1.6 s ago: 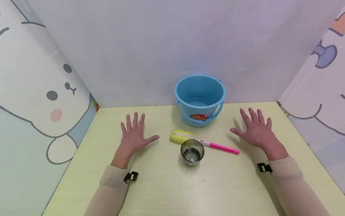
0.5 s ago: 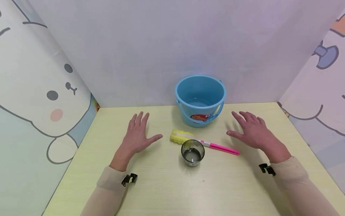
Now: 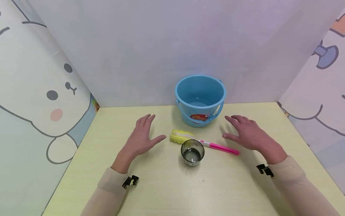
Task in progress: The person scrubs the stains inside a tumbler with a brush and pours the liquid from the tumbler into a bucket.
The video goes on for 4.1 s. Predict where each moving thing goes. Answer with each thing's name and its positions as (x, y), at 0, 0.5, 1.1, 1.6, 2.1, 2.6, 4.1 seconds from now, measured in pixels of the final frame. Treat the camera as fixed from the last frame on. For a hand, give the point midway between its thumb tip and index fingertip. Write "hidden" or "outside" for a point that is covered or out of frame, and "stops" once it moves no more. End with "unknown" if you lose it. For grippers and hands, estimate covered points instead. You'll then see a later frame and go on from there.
yellow sponge brush with pink handle: (204, 143) (204, 143) (204, 143) (204, 143) (204, 142) (204, 141) (229, 131)
left hand: (159, 127) (169, 132) (182, 145) (191, 153) stops
right hand: (226, 127) (221, 132) (214, 137) (209, 141) (207, 147) (210, 146) (238, 135)

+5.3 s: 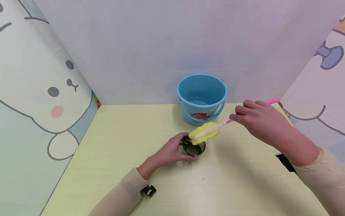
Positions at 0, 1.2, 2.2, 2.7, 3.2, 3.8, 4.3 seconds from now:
yellow sponge brush with pink handle: (228, 121) (202, 122) (199, 123) (202, 124) (201, 124) (203, 124) (204, 123)
right hand: (242, 122) (206, 124) (202, 122) (206, 126) (206, 127) (206, 125) (210, 127)

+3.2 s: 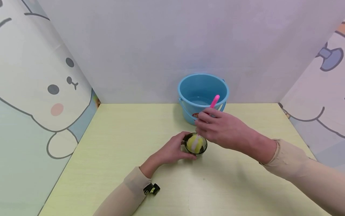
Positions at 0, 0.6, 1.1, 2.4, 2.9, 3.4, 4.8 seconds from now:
yellow sponge brush with pink handle: (203, 124) (205, 123) (206, 123) (207, 122) (209, 119) (214, 118) (211, 123)
right hand: (208, 127) (208, 125) (212, 127) (211, 128) (215, 124) (220, 124) (215, 127)

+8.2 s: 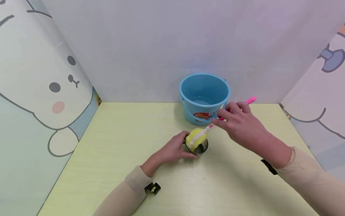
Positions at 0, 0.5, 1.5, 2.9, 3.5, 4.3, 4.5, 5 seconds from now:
yellow sponge brush with pink handle: (217, 122) (220, 119) (229, 124) (218, 126) (224, 126) (233, 127) (237, 127) (236, 129)
right hand: (221, 124) (224, 121) (236, 126) (224, 127) (232, 128) (242, 130) (245, 129) (241, 131)

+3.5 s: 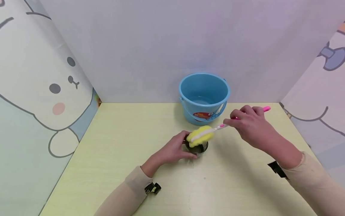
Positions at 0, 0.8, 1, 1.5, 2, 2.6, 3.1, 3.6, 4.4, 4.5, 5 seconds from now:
yellow sponge brush with pink handle: (224, 125) (233, 127) (237, 127) (236, 128) (238, 129) (245, 127) (248, 128) (246, 133) (241, 139) stops
right hand: (232, 128) (242, 129) (245, 129) (241, 130) (244, 131) (255, 131) (258, 132) (254, 137) (249, 142) stops

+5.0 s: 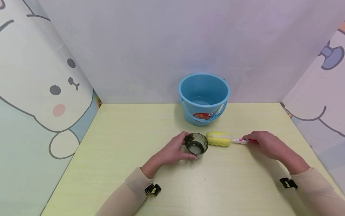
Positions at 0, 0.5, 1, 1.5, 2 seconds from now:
right hand: (249, 144) (248, 140) (246, 122) (241, 105) (239, 88)

